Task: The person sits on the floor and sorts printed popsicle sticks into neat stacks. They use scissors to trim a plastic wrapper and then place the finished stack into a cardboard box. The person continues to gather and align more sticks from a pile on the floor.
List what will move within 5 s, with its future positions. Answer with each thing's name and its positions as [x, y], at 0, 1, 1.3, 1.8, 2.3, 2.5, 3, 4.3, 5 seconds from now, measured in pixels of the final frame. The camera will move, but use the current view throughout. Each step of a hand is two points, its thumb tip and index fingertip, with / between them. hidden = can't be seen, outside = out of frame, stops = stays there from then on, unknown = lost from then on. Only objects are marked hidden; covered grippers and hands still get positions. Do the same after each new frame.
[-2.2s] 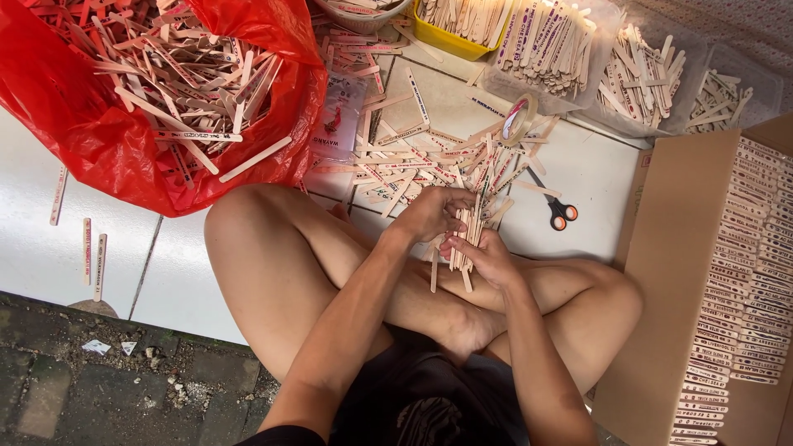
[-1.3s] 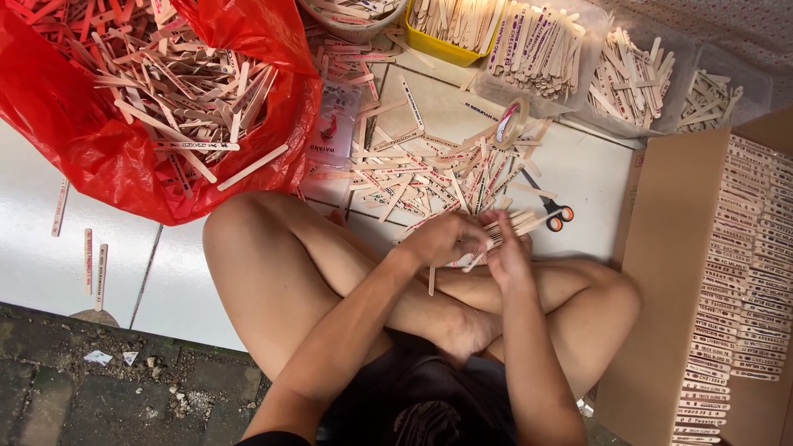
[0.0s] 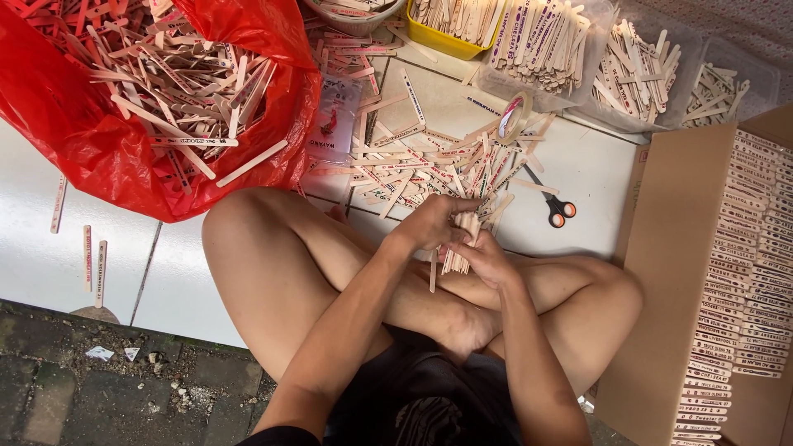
bundle of printed popsicle sticks: [462, 243] [461, 235] [464, 232] [463, 225] [464, 240] [465, 242] [464, 244] [498, 228] [507, 229]
left hand: [468, 255]/[483, 214] [465, 225]/[466, 227] [472, 211]/[471, 214] [469, 227]/[479, 201] [456, 232]/[470, 213] [456, 238]/[475, 215] [461, 237]/[480, 215] [441, 266]/[428, 253] [455, 241]/[446, 225]
right hand: [439, 242]/[441, 240] [461, 228]/[464, 232] [461, 226]/[464, 229] [457, 233]/[454, 237] [441, 236]/[444, 237] [435, 242]/[441, 239] [438, 243]/[442, 235] [483, 216]/[483, 214] [494, 212]/[498, 209]

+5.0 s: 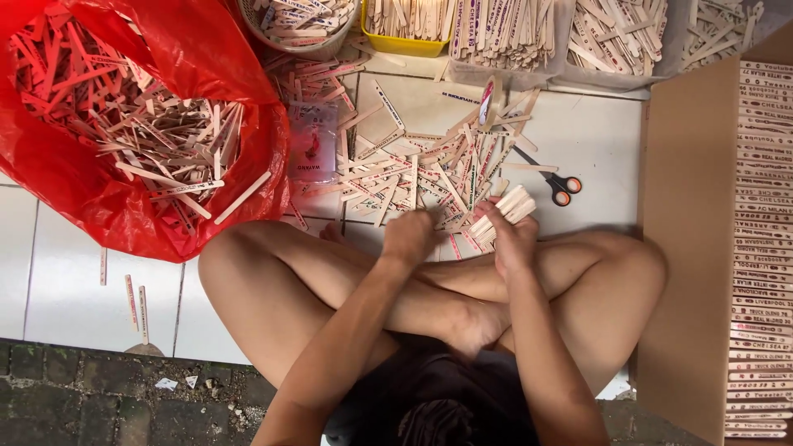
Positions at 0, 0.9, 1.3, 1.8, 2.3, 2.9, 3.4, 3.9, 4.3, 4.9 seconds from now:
bundle of printed popsicle sticks: [502, 217] [463, 227] [511, 211] [510, 212] [478, 223] [484, 219] [486, 218] [471, 226] [468, 226] [464, 233]
left hand: [446, 238]/[437, 224] [447, 214]/[450, 208] [478, 187]/[463, 180] [464, 182]/[460, 174] [456, 204]/[452, 197] [448, 203]/[448, 198] [414, 168]/[409, 159] [455, 218]/[454, 209] [453, 210]/[450, 201] [451, 227]/[449, 221]
right hand: [485, 203]/[491, 198] [443, 227]/[450, 232] [496, 198]/[499, 196] [498, 195]/[499, 194] [457, 214]/[460, 213] [463, 209]/[469, 212] [465, 211]/[471, 207] [451, 217]/[457, 217] [448, 225]/[455, 221] [444, 234]/[449, 226]

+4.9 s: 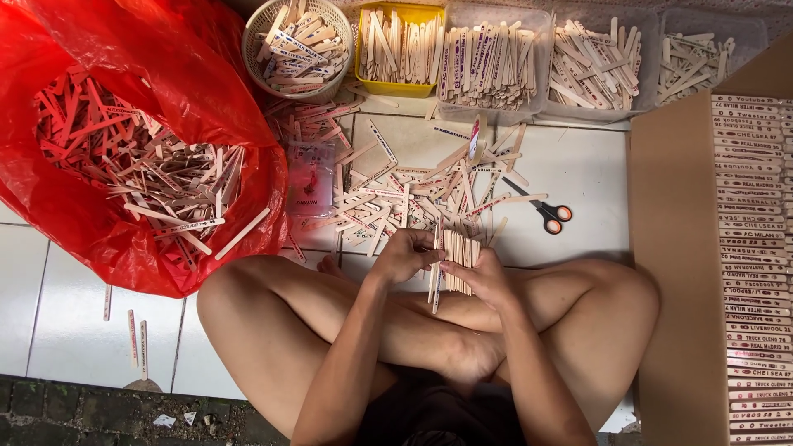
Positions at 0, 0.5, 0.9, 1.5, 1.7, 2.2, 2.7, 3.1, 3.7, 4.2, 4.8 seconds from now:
left hand: [444, 256]/[442, 250] [444, 261]/[442, 253] [439, 258]/[438, 250] [434, 251]/[434, 254] [437, 248]/[434, 253] [438, 252]/[432, 257] [444, 252]/[441, 253] [444, 259]/[438, 259] [440, 255]/[429, 263] [449, 263]/[449, 253] [455, 253]/[451, 249]
right hand: [436, 263]/[441, 255] [431, 271]/[434, 263] [433, 264]/[436, 258] [436, 262]/[440, 257] [440, 263]/[443, 259] [436, 267]/[451, 277] [439, 276]/[437, 268] [437, 270]/[440, 270] [436, 266]/[454, 277] [439, 269]/[439, 260] [438, 262]/[443, 264]

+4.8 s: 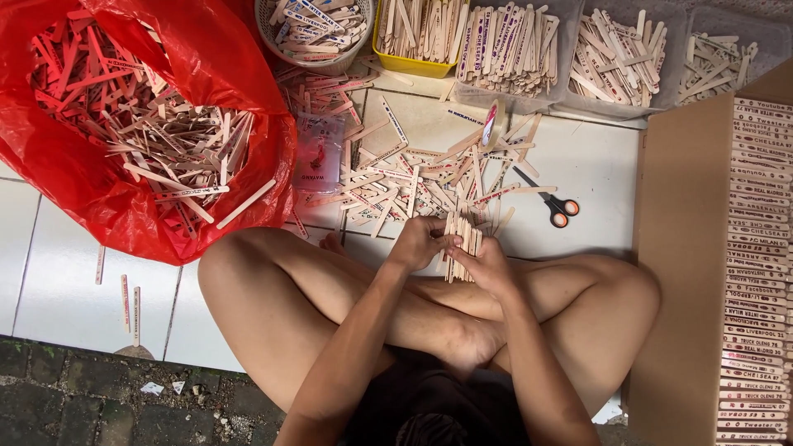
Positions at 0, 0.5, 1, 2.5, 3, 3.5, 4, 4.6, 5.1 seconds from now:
left hand: [462, 241]/[457, 237] [451, 243]/[456, 231] [449, 250]/[455, 200] [471, 248]/[473, 228] [474, 246]/[479, 231] [460, 239]/[472, 223] [470, 254]/[483, 231] [458, 235]/[466, 227] [460, 234]/[463, 230]
right hand: [445, 249]/[450, 251] [445, 246]/[448, 243] [434, 256]/[440, 242] [423, 267]/[432, 256] [438, 265]/[441, 253] [445, 267]/[445, 241] [433, 268]/[436, 257] [444, 256]/[445, 242] [434, 248]/[436, 234]

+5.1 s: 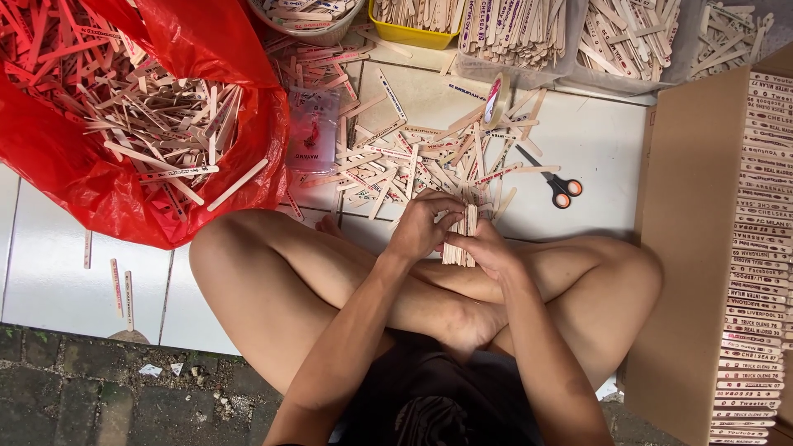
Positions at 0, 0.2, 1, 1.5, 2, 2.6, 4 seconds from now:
bundle of printed popsicle sticks: [461, 237] [460, 237] [457, 234] [455, 239] [454, 246] [493, 217] [481, 214]
left hand: [462, 216]/[465, 212] [463, 222]/[466, 217] [399, 160]/[365, 129] [469, 229]/[475, 201] [486, 215]/[467, 214] [483, 165]/[458, 149] [457, 225]/[454, 230]
right hand: [436, 231]/[437, 216] [438, 236]/[440, 222] [437, 238]/[435, 233] [432, 242]/[448, 237] [439, 251]/[441, 224] [464, 203]/[467, 201] [462, 214]/[466, 202]

